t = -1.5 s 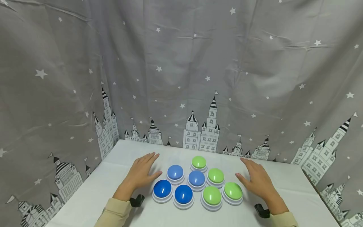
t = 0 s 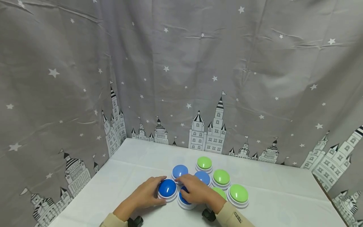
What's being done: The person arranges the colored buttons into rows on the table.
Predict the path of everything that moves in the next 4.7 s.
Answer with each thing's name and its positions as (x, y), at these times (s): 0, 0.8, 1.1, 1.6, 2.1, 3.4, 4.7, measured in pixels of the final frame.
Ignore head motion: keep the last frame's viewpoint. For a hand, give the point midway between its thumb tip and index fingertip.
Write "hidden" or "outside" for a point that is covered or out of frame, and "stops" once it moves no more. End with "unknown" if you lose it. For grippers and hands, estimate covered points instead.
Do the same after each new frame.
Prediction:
dark blue button: (167, 189) (165, 199) (163, 211) (164, 225) outside stops
dark blue button: (185, 197) (185, 197) (185, 197) (185, 197) (185, 197) (188, 195) (174, 199)
left hand: (160, 188) (158, 197) (156, 209) (158, 223) (158, 225) (179, 192) (164, 197)
right hand: (170, 184) (166, 199) (165, 215) outside outside (186, 199) (173, 211)

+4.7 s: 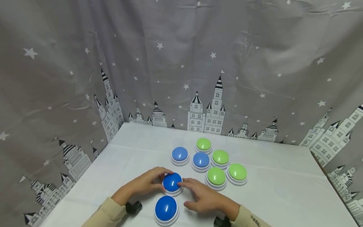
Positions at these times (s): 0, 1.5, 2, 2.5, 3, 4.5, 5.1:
dark blue button: (172, 183) (188, 179) stops
green button: (216, 177) (217, 179) (217, 179) (218, 177) (218, 177) (200, 185) (199, 185)
left hand: (164, 180) (203, 174) (207, 176) (207, 175) (206, 175) (187, 183) (186, 184)
right hand: (173, 193) (216, 175) (216, 177) (216, 177) (215, 176) (198, 186) (196, 189)

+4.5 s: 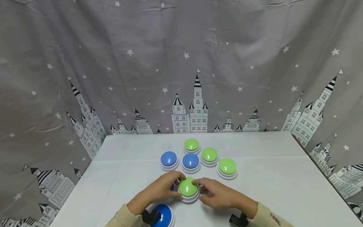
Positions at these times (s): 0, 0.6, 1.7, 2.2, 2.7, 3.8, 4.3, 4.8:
green button: (227, 168) (227, 168) (227, 168) (227, 168) (228, 169) (205, 185) (194, 207) (189, 215)
left hand: (178, 188) (177, 189) (203, 167) (213, 164) (218, 168) (196, 184) (186, 206) (182, 214)
right hand: (189, 189) (187, 192) (219, 161) (227, 161) (226, 165) (207, 184) (198, 205) (194, 216)

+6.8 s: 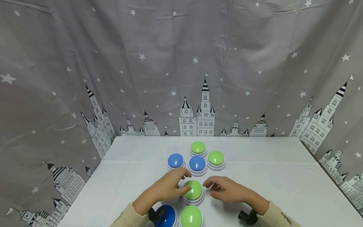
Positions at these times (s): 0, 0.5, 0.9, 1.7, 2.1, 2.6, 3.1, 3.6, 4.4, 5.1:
light blue button: (197, 165) (198, 165) (198, 165) (201, 167) (209, 175) (216, 191) (220, 210) (220, 220) stops
left hand: (185, 182) (189, 164) (191, 164) (194, 165) (202, 173) (209, 189) (214, 209) (214, 218) (213, 216) (183, 164)
right hand: (199, 190) (200, 171) (199, 169) (202, 169) (213, 179) (221, 195) (226, 209) (227, 216) (225, 214) (199, 177)

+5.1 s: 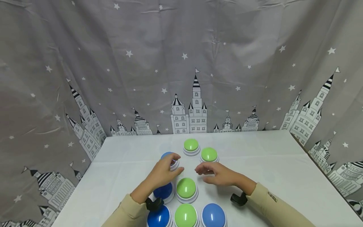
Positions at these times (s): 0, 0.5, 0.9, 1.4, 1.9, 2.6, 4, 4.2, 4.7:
light blue button: (169, 159) (169, 159) (171, 160) (174, 160) (187, 161) (206, 176) (213, 189) stops
left hand: (175, 163) (165, 153) (166, 159) (167, 159) (182, 160) (200, 175) (207, 188) stops
right hand: (193, 175) (178, 161) (172, 159) (175, 160) (191, 162) (209, 178) (218, 192) stops

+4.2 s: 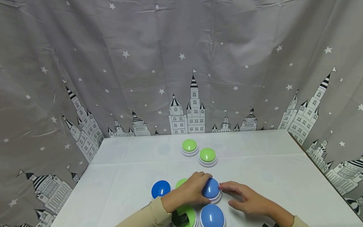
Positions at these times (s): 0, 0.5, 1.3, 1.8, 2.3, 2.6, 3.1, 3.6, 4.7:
green button: (208, 156) (208, 156) (208, 156) (208, 156) (208, 156) (208, 157) (208, 157) (213, 160) (227, 182)
left hand: (205, 189) (204, 189) (200, 186) (193, 164) (195, 156) (199, 156) (200, 158) (204, 159) (219, 181)
right hand: (216, 193) (216, 195) (213, 189) (210, 169) (208, 160) (207, 159) (208, 159) (213, 161) (232, 185)

